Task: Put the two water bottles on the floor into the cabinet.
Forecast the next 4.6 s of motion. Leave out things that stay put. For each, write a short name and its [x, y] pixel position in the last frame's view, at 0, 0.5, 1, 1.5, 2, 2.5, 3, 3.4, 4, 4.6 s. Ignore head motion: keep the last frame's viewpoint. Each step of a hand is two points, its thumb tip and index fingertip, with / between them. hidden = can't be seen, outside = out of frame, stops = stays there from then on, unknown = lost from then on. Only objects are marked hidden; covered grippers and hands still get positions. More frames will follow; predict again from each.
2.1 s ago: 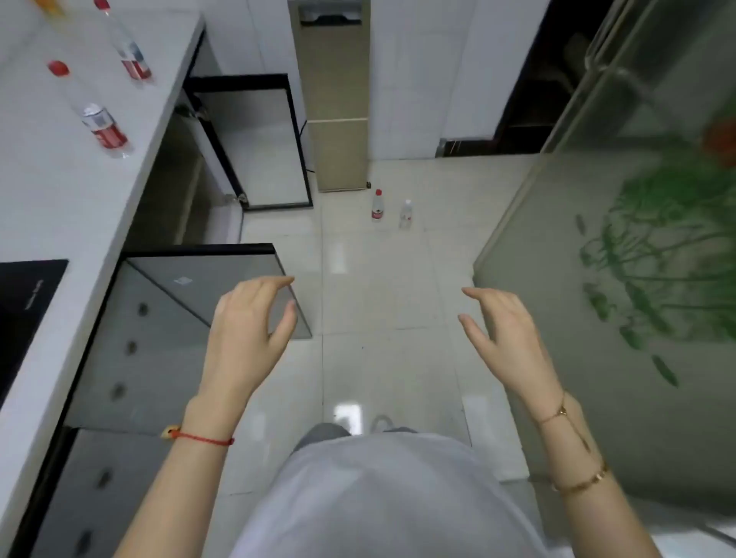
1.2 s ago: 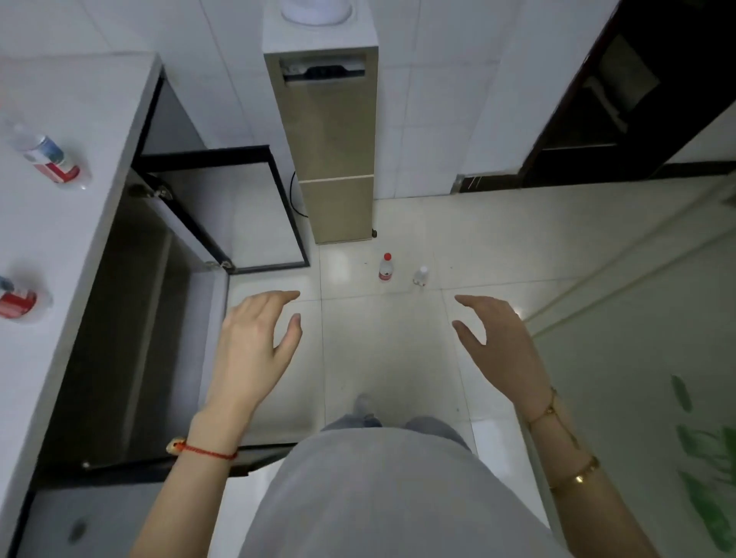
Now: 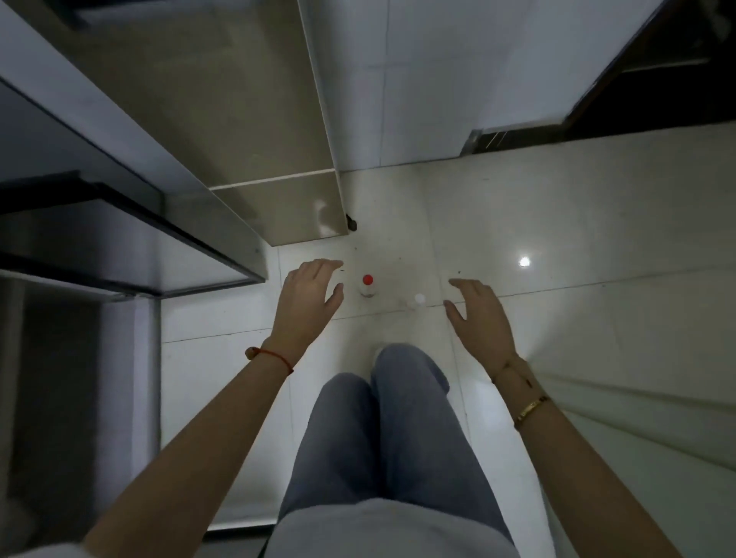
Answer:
small red-capped water bottle: [368, 286] [368, 286] [367, 289] [322, 301] [211, 371] [120, 483] [78, 539] [75, 548] [74, 548] outside
small white-capped water bottle: [414, 304] [414, 304] [411, 304] [374, 296] [256, 336] [149, 422] [85, 486] [82, 506] [76, 517] [78, 509]
left hand: [339, 286]/[337, 267] [365, 287]/[365, 270] [364, 288]/[366, 277] [315, 306]/[313, 294] [201, 382]/[189, 371] [99, 500]/[78, 496] outside outside outside outside
right hand: [447, 302]/[453, 283] [414, 304]/[420, 290] [412, 306]/[412, 299] [369, 300]/[370, 291] [251, 339]/[243, 333] [131, 429]/[117, 429] [62, 497]/[50, 500] [56, 519]/[43, 523] [49, 538]/[34, 540] [75, 501]/[58, 503]

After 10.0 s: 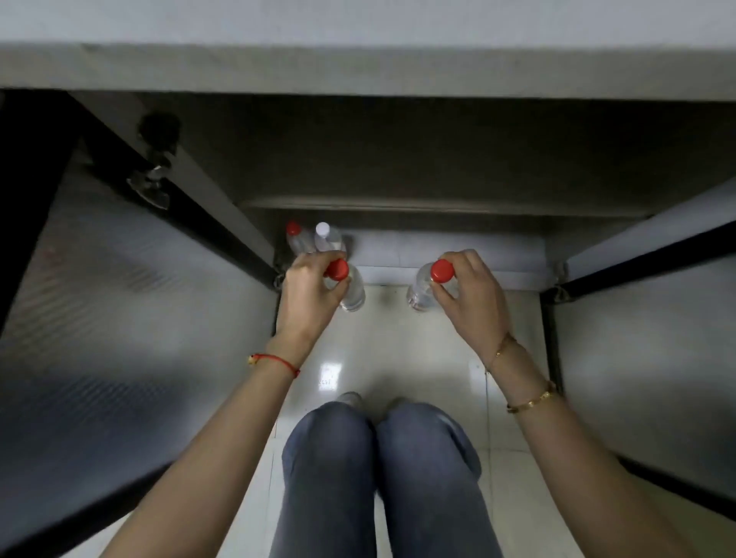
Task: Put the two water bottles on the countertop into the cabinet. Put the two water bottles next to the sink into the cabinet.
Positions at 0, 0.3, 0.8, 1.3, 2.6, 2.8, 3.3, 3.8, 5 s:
red-capped bottle with blue and red label: [348, 286] [352, 267] [357, 248] [356, 246] [357, 241] [357, 241] [357, 241] [357, 241] hidden
red-capped bottle with blue and red label: [427, 286] [397, 264] [385, 247] stops
left hand: [344, 283]/[343, 262] [349, 265]/[351, 249] [357, 238]/[356, 219] [357, 237]/[353, 218] outside unknown
right hand: [434, 282]/[440, 265] [400, 260]/[405, 247] [386, 238]/[390, 226] [383, 240]/[389, 227] [649, 213]/[653, 99] unknown

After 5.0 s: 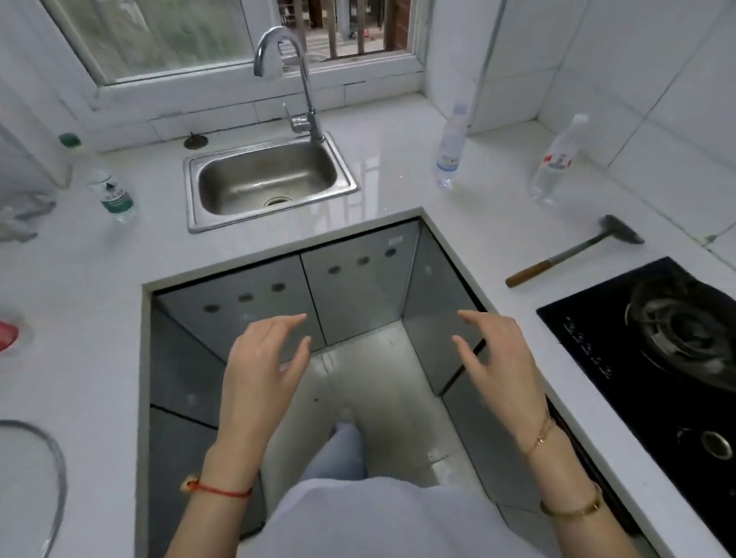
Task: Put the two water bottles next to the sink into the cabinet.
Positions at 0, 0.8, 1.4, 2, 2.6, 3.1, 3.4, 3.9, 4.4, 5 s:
pale blue water bottle: [451, 147] [451, 147] [451, 147] [461, 162] [476, 246] [454, 431] outside outside hidden hidden
white-capped bottle with red and white label: [558, 160] [558, 160] [558, 160] [556, 178] [495, 307] [406, 544] outside outside hidden hidden
left hand: [303, 344]/[300, 321] [429, 120]/[434, 104] [463, 116]/[469, 101] [472, 125]/[481, 109] [484, 207]/[506, 202] [456, 412]/[493, 427] outside outside unknown
right hand: [457, 339]/[461, 315] [514, 155]/[525, 148] [571, 128]/[588, 119] [567, 142]/[578, 134] [508, 274]/[529, 274] [406, 547]/outside outside unknown

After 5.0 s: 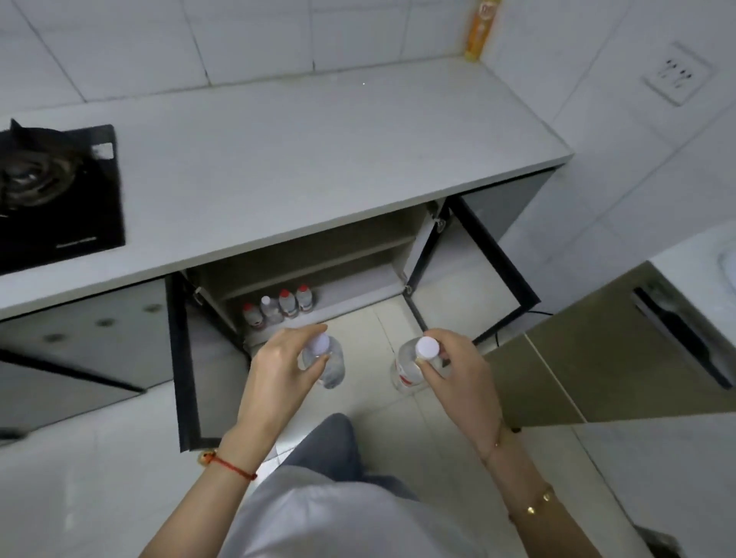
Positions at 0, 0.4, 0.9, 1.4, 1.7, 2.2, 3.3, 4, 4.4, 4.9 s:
pale blue water bottle: [327, 360] [327, 310] [332, 299] [326, 292] [322, 291] stops
white-capped bottle with red and white label: [413, 365] [385, 289] [363, 283] [343, 287] [338, 285] stops
left hand: [323, 361]/[324, 329] [330, 304]/[325, 286] [333, 295]/[329, 284] [326, 288]/[323, 280] [322, 286]/[320, 278] [317, 285]/[314, 278] [325, 291]/[311, 282] [341, 323]/[325, 308] [323, 357]/[303, 343] [236, 542]/[204, 545]
right hand: [423, 361]/[425, 342] [393, 285]/[393, 269] [368, 281]/[366, 270] [345, 283]/[344, 276] [339, 279]/[339, 274] [338, 280]/[341, 274] [404, 243]/[400, 230] [441, 256]/[434, 235] [423, 263]/[414, 243] [316, 335]/[297, 319]

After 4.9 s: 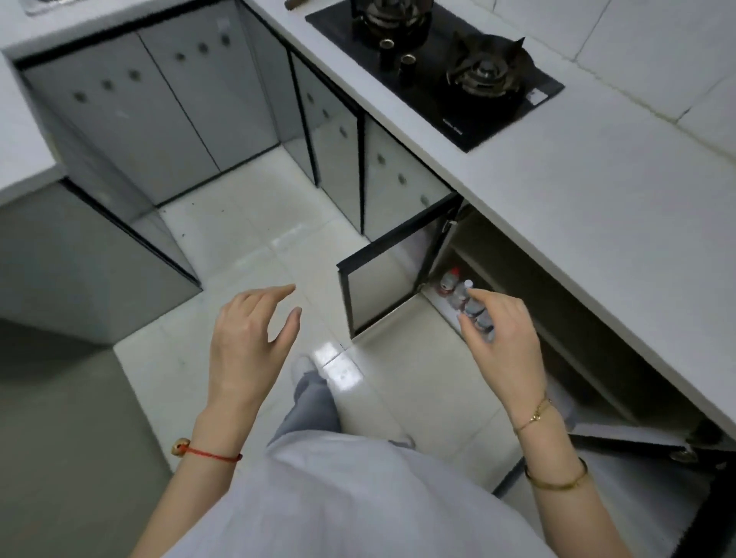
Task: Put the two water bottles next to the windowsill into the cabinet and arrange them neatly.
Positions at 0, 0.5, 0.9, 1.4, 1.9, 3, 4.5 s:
left hand: [293, 313]/[289, 292] [88, 222]/[83, 208] [29, 154]/[25, 144] outside outside outside outside
right hand: [461, 320]/[468, 296] [269, 200]/[271, 182] [187, 130]/[188, 115] [130, 19]/[127, 7] outside outside outside

